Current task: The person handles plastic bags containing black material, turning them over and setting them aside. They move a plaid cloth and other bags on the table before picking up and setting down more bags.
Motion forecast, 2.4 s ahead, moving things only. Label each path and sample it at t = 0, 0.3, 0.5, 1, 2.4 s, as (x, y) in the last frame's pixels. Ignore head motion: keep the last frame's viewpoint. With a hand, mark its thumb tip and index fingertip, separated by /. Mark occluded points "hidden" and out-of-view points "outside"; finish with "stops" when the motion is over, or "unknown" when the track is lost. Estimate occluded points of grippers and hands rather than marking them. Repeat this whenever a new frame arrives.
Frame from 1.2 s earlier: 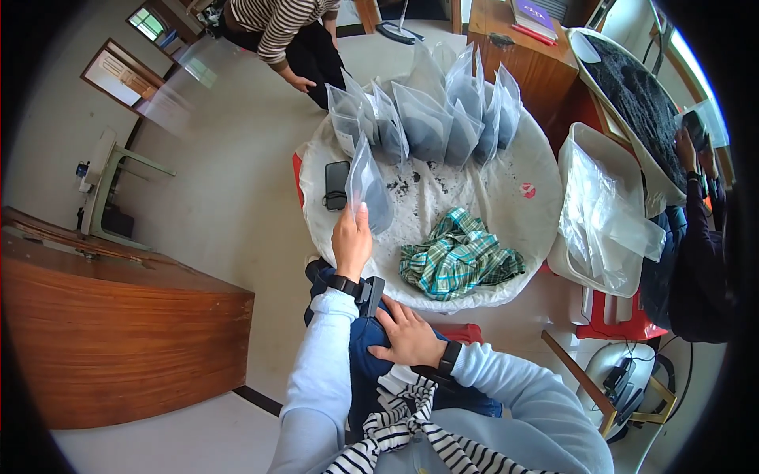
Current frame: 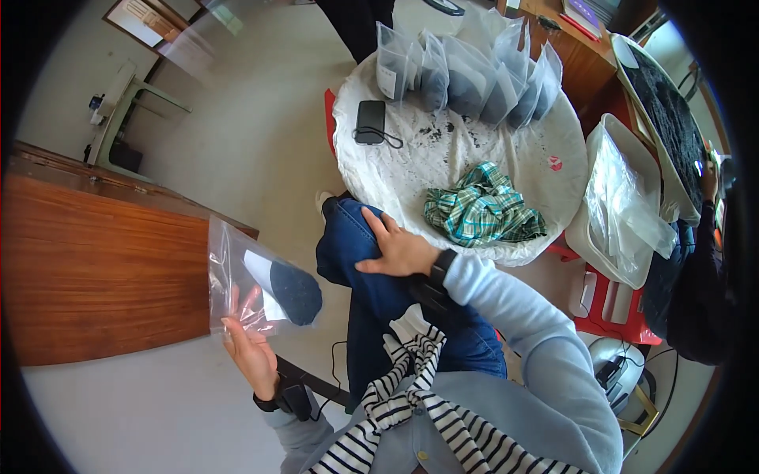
clear plastic bag of black material: (263, 282) (265, 278) (294, 258) (349, 257) (365, 270)
left hand: (218, 322)/(232, 291) (216, 324)/(233, 288) (227, 316)/(250, 270) (263, 279)/(277, 256) (395, 316)/(388, 307)
right hand: (360, 264)/(370, 209) (361, 261)/(369, 211) (397, 287)/(396, 236) (445, 253)/(435, 240) (441, 257)/(437, 261)

